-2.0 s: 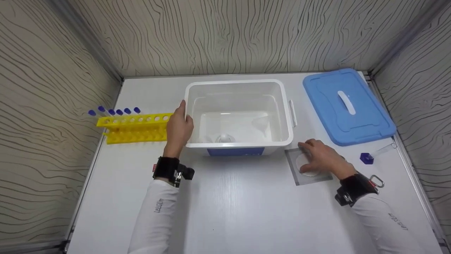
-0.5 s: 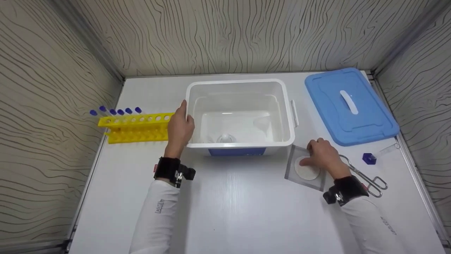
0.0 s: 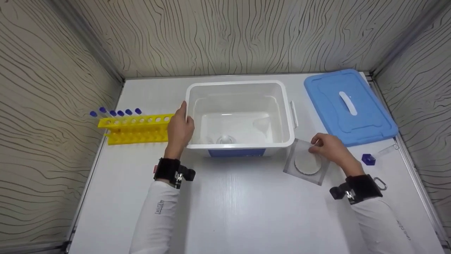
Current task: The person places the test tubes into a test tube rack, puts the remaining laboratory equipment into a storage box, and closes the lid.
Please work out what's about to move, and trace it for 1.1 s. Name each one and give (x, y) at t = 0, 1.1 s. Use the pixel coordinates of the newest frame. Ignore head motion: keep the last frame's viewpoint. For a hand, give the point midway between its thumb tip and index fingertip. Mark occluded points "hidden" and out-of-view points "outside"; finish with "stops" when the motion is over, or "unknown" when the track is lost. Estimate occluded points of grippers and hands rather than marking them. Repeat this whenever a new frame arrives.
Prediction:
square wire gauze with white center: (307, 162) (328, 103)
right hand: (316, 154) (345, 102)

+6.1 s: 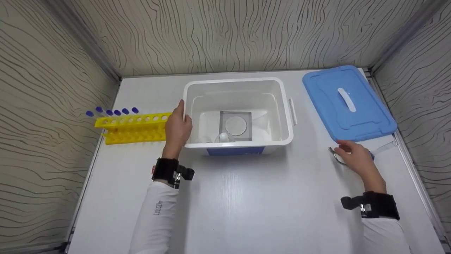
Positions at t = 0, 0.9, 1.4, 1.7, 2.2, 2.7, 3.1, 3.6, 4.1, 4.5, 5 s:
metal crucible tongs: (358, 169) (352, 169) (350, 167) (348, 167) (350, 163) (348, 153) (346, 141) (333, 115) (307, 98) (274, 95) (251, 98)
right hand: (340, 151) (350, 172) (347, 170) (345, 169) (349, 164) (347, 155) (343, 140) (331, 115) (304, 98) (272, 97) (251, 103)

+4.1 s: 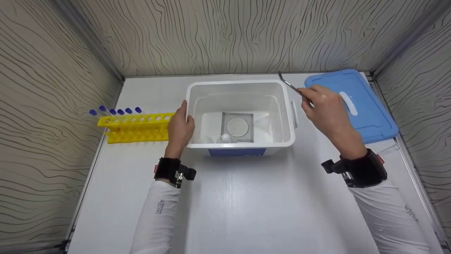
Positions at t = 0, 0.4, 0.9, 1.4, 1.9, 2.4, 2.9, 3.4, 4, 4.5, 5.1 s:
metal crucible tongs: (310, 100) (277, 97) (254, 100) (248, 113) (247, 120) (246, 128) (247, 136) stops
right hand: (306, 101) (275, 98) (254, 104) (255, 124) (257, 131) (255, 135) (256, 134) (252, 129) (266, 114) (308, 102) (359, 115)

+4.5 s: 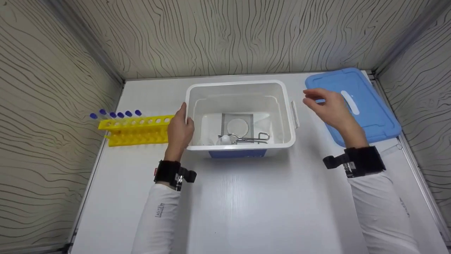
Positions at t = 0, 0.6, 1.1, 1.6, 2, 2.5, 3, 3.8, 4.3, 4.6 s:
graduated cylinder with blue hexagonal base: (384, 152) (384, 152) (384, 152) (384, 152) (385, 154) (383, 153) (380, 143) (360, 111) (336, 98) (318, 91)
right hand: (308, 102) (360, 114) (397, 126) (406, 141) (400, 148) (396, 148) (391, 139) (372, 111) (347, 99) (326, 92)

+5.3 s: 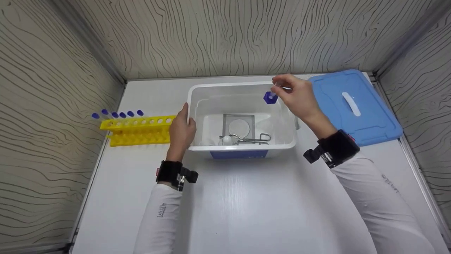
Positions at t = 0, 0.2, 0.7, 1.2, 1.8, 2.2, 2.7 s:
graduated cylinder with blue hexagonal base: (276, 90) (274, 93) (272, 98) (269, 102) (268, 108) (263, 109) (261, 108)
right hand: (278, 91) (274, 93) (271, 99) (273, 105) (277, 109) (274, 112) (265, 111)

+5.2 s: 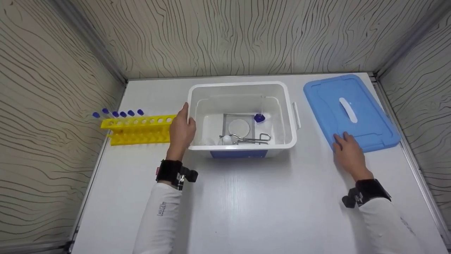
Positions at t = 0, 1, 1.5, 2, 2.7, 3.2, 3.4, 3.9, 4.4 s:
blue box lid with white handle: (350, 112) (345, 123) (344, 124) (342, 131) (342, 138) stops
right hand: (340, 145) (337, 144) (339, 140) (337, 147) (337, 157) (347, 145) stops

